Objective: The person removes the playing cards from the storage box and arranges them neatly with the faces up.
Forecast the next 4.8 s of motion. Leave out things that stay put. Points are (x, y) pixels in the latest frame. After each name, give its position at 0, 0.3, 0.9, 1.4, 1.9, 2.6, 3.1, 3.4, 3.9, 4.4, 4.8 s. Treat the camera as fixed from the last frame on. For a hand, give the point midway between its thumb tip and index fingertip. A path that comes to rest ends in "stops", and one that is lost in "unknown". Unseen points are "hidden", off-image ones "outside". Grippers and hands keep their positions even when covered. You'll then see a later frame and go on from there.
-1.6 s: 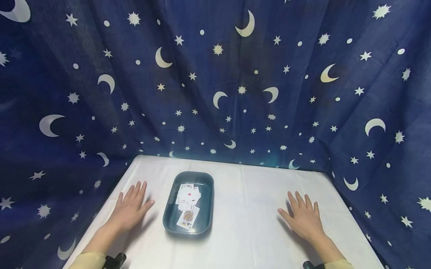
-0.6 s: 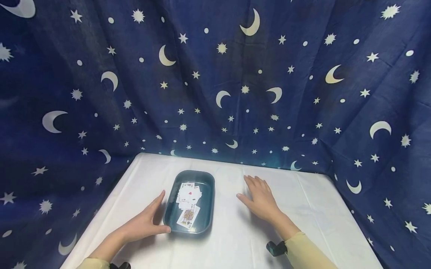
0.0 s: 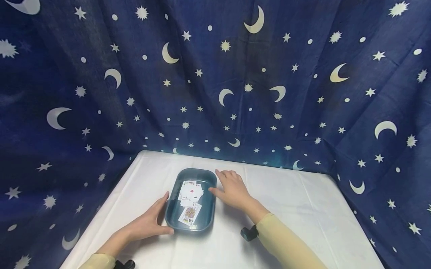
ace of hearts playing card: (193, 191) (193, 191) (193, 191) (190, 192) (188, 193) (191, 196) (191, 196) (193, 192) (223, 172) (244, 179) (244, 188)
right hand: (214, 179) (204, 180) (198, 192) (194, 195) (192, 197) (193, 200) (194, 199) (196, 195) (226, 173) (248, 181) (248, 190)

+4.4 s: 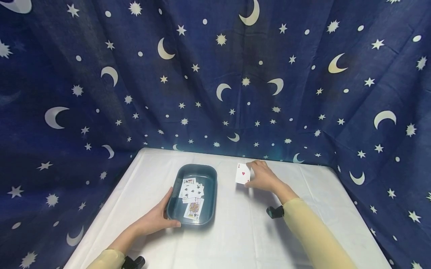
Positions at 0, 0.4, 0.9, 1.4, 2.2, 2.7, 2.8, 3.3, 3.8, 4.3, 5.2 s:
ace of hearts playing card: (243, 173) (244, 183) (240, 185) stops
right hand: (247, 175) (248, 184) (244, 187) (244, 188) (243, 189) (243, 188) (243, 188) (243, 188) (243, 189) (242, 183) (209, 178)

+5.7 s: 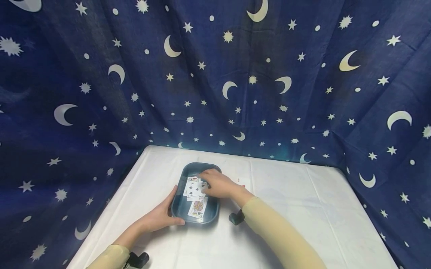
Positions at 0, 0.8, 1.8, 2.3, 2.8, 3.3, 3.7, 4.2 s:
right hand: (200, 184) (199, 196) (199, 196) (199, 195) (198, 196) (198, 197) (197, 195) (199, 191)

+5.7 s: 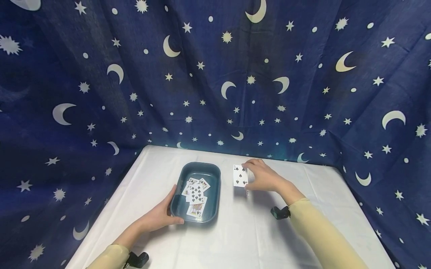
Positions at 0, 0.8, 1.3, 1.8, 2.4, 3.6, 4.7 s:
five of spades playing card: (240, 176) (257, 183) (260, 187) stops
right hand: (245, 177) (262, 184) (264, 188) (265, 190) (264, 191) (265, 191) (258, 183)

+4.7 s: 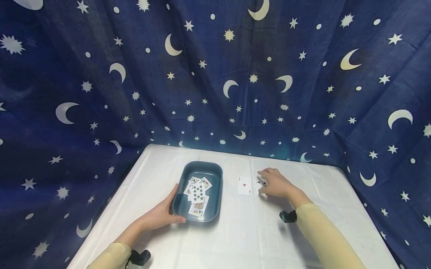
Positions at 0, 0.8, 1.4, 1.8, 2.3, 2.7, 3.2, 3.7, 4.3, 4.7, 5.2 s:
ten of spades playing card: (198, 192) (198, 192) (198, 193) (198, 192) (198, 192) (198, 193) (198, 193) (198, 192) (199, 187) (215, 180) (251, 176)
right hand: (260, 182) (214, 180) (202, 192) (200, 195) (200, 195) (201, 195) (201, 195) (200, 194) (203, 188) (218, 180) (254, 177)

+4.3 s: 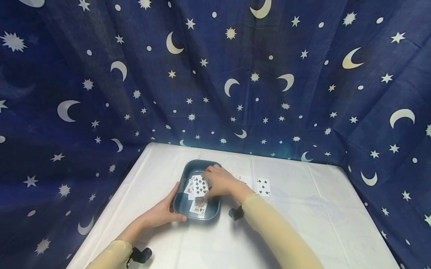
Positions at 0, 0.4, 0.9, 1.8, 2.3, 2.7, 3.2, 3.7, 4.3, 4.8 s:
ten of spades playing card: (200, 185) (216, 178) (252, 175) (281, 188) stops
right hand: (203, 187) (219, 179) (255, 176) (285, 189) (287, 192) stops

